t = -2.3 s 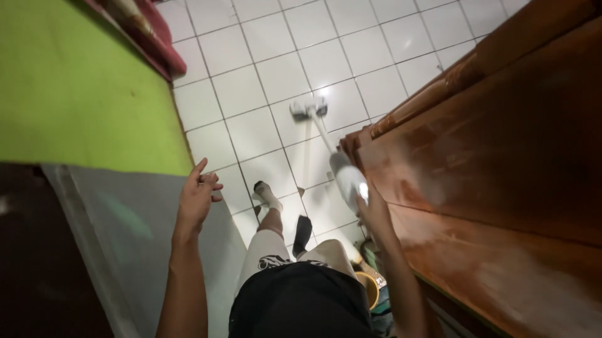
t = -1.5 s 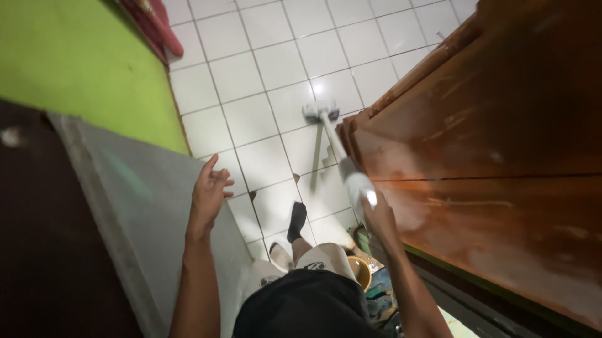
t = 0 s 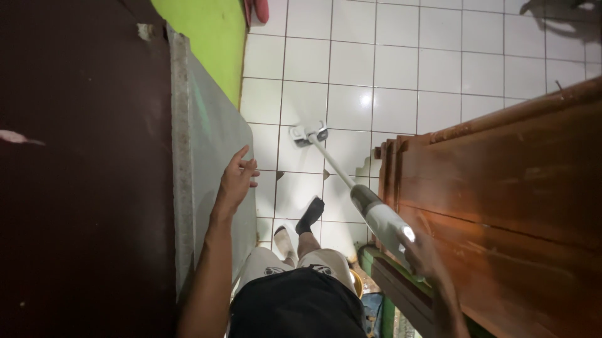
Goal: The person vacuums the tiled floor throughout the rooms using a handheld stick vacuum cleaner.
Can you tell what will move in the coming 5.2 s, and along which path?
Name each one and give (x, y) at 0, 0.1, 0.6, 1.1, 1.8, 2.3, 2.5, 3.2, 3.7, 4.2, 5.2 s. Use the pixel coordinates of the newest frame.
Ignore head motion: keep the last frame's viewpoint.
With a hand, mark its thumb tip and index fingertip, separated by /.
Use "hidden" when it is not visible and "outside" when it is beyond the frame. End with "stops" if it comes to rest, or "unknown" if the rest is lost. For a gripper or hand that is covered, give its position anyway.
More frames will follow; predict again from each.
white stick vacuum cleaner: (360, 194) (358, 190) (309, 125) (308, 157) (266, 132) (261, 76) (260, 105) (277, 116) (306, 171) (335, 151) (346, 227)
left hand: (254, 161)/(247, 147) (251, 162)/(244, 149) (242, 168)/(234, 153) (245, 174)/(238, 162) (278, 167)/(262, 160) (263, 102)/(251, 95) (259, 134)/(249, 126) (270, 154)/(262, 142) (295, 206)/(289, 185) (319, 178)/(318, 158) (343, 251)/(328, 235)
right hand: (399, 231)/(398, 233) (394, 222)/(393, 224) (324, 153)/(330, 149) (328, 183)/(335, 176) (334, 176)/(321, 171) (390, 167)/(370, 170) (389, 159)/(367, 163) (412, 195)/(384, 190) (431, 265)/(399, 245) (447, 315)/(416, 287) (339, 308)/(355, 283)

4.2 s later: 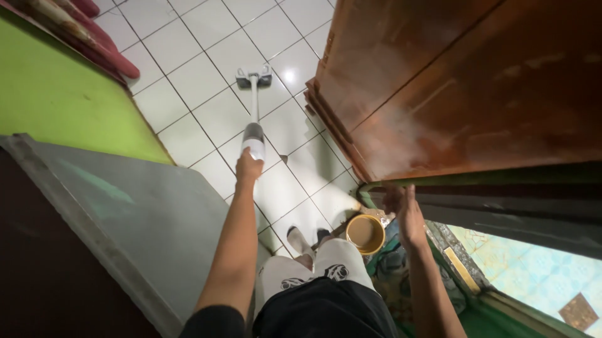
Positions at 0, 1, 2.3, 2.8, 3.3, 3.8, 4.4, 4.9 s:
white stick vacuum cleaner: (254, 131) (308, 183) (393, 234) (395, 260) (416, 288) (407, 283) (387, 242) (457, 319)
left hand: (258, 161)/(246, 147) (319, 202)/(302, 199) (300, 298)/(289, 280) (307, 337)/(296, 315) outside outside outside outside
right hand: (413, 185)/(383, 184) (338, 248)/(341, 219) (437, 255)/(435, 234) (434, 287)/(435, 265) (461, 309)/(460, 286) (446, 315)/(444, 291) (417, 263)/(417, 245) outside/(512, 321)

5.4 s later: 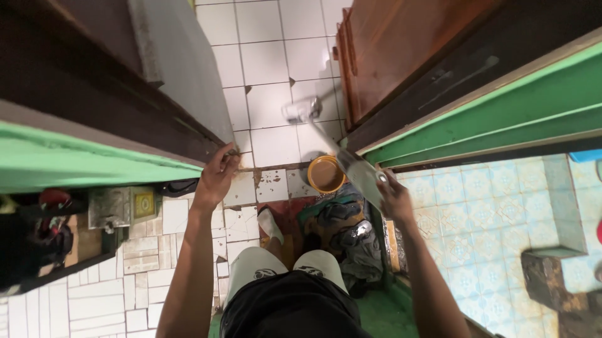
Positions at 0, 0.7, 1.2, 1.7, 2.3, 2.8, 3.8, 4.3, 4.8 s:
white stick vacuum cleaner: (346, 160) (319, 151) (269, 59) (293, 122) (251, 59) (272, 47) (305, 67) (319, 165) (273, 119)
left hand: (239, 158)/(232, 146) (223, 166)/(219, 147) (217, 119)/(214, 107) (219, 109)/(217, 97) (207, 113)/(204, 104) (206, 120)/(203, 110) (208, 133)/(203, 120) (218, 160)/(211, 145) (194, 202)/(185, 181)
right hand: (381, 183)/(384, 172) (348, 177)/(352, 171) (285, 83)/(292, 84) (322, 160)/(324, 145) (264, 88)/(273, 81) (290, 69)/(298, 67) (317, 85)/(319, 92) (362, 190)/(361, 193) (293, 134)/(296, 136)

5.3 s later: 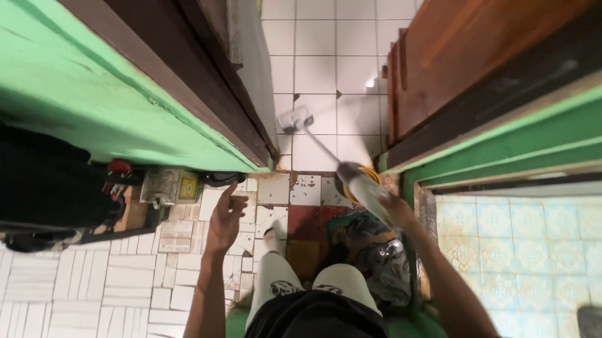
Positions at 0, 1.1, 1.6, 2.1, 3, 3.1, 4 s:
white stick vacuum cleaner: (348, 173) (318, 220) (306, 194) (246, 214) outside outside outside
left hand: (240, 201)/(235, 183) (213, 189)/(222, 173) (253, 202)/(261, 184) (275, 235)/(253, 195) outside outside outside
right hand: (380, 211)/(378, 190) (338, 255)/(348, 259) (318, 209)/(332, 211) (190, 195)/(219, 197) outside outside outside

